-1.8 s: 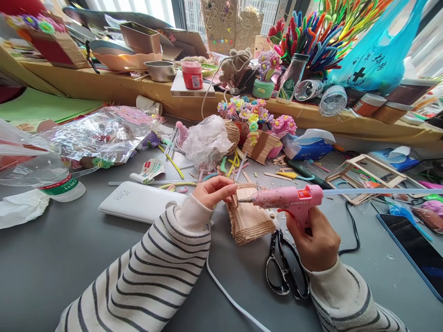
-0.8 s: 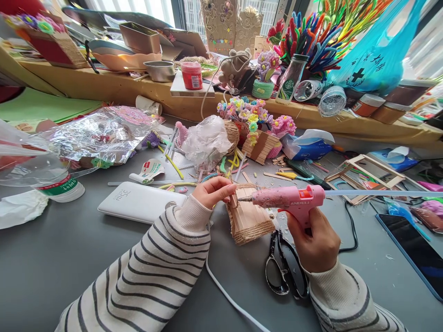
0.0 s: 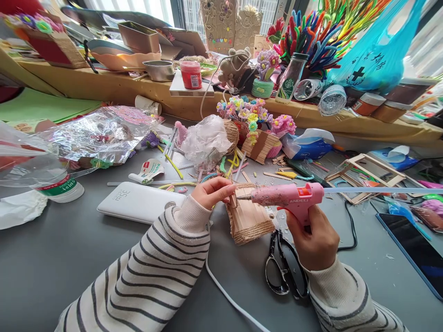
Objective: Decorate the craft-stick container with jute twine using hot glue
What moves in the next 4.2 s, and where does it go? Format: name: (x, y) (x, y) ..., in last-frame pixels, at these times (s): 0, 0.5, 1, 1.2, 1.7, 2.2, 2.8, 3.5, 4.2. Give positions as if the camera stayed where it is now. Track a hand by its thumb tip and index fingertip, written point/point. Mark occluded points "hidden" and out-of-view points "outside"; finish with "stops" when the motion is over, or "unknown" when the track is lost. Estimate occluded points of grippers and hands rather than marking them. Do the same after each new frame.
right hand: (289, 212)/(293, 209) (290, 210)/(294, 210) (290, 209)/(293, 211) (289, 208)/(294, 211) (289, 207)/(294, 211) (284, 204)/(298, 211) (289, 204)/(296, 212) (294, 206)/(298, 213) (293, 207)/(295, 208)

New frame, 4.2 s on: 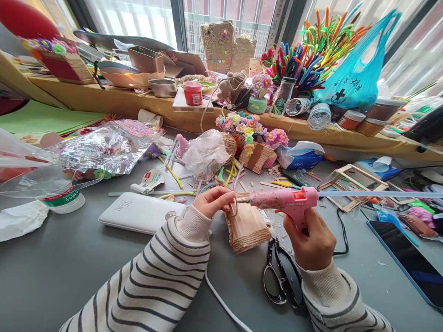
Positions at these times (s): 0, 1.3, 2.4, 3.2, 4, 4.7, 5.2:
pink hot glue gun: (290, 201) (297, 199) (295, 190) stops
right hand: (289, 215)/(291, 216) (292, 212)/(297, 222) (285, 200)/(294, 199) (289, 203)/(298, 216) (290, 204)/(296, 211) (290, 204)/(297, 215) (289, 203)/(294, 211)

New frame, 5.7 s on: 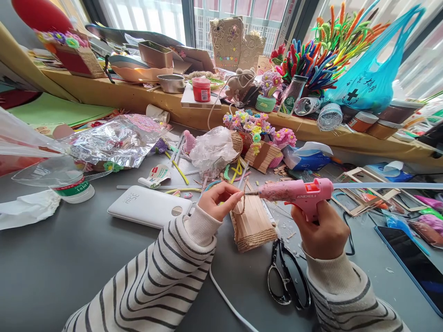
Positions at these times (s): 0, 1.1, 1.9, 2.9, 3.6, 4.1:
pink hot glue gun: (304, 193) (303, 181) stops
right hand: (296, 204)/(303, 214) (292, 191)/(300, 188) (292, 191)/(301, 179) (294, 190)/(311, 173) (293, 191)/(304, 183) (293, 191)/(301, 185)

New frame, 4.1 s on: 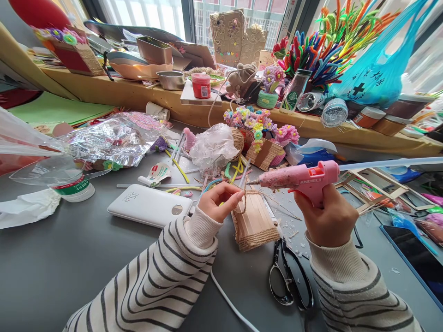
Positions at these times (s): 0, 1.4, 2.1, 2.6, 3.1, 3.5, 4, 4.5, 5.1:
pink hot glue gun: (308, 177) (311, 178) (345, 163) (307, 179) (303, 181) (305, 180) (304, 180) (304, 182) (313, 183)
right hand: (296, 190)/(304, 183) (300, 189)/(315, 174) (324, 175)/(340, 186) (291, 192)/(306, 196) (292, 192)/(303, 195) (293, 192)/(304, 197) (292, 191)/(304, 202) (294, 193)/(305, 204) (295, 193)/(307, 192)

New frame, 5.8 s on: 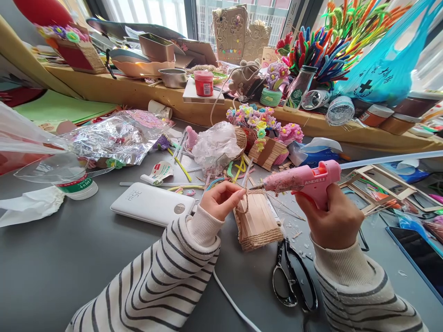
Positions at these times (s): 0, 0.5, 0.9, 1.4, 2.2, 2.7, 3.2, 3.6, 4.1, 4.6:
pink hot glue gun: (311, 180) (310, 180) (309, 180) (311, 181) (319, 178) (319, 178) (315, 180) (318, 180) (320, 179) (323, 171)
right hand: (296, 192)/(310, 196) (296, 192)/(309, 202) (296, 192)/(309, 203) (297, 192)/(310, 197) (300, 190)/(322, 177) (303, 190)/(317, 182) (304, 190)/(315, 199) (305, 189)/(316, 187) (307, 190)/(320, 184) (304, 181)/(321, 180)

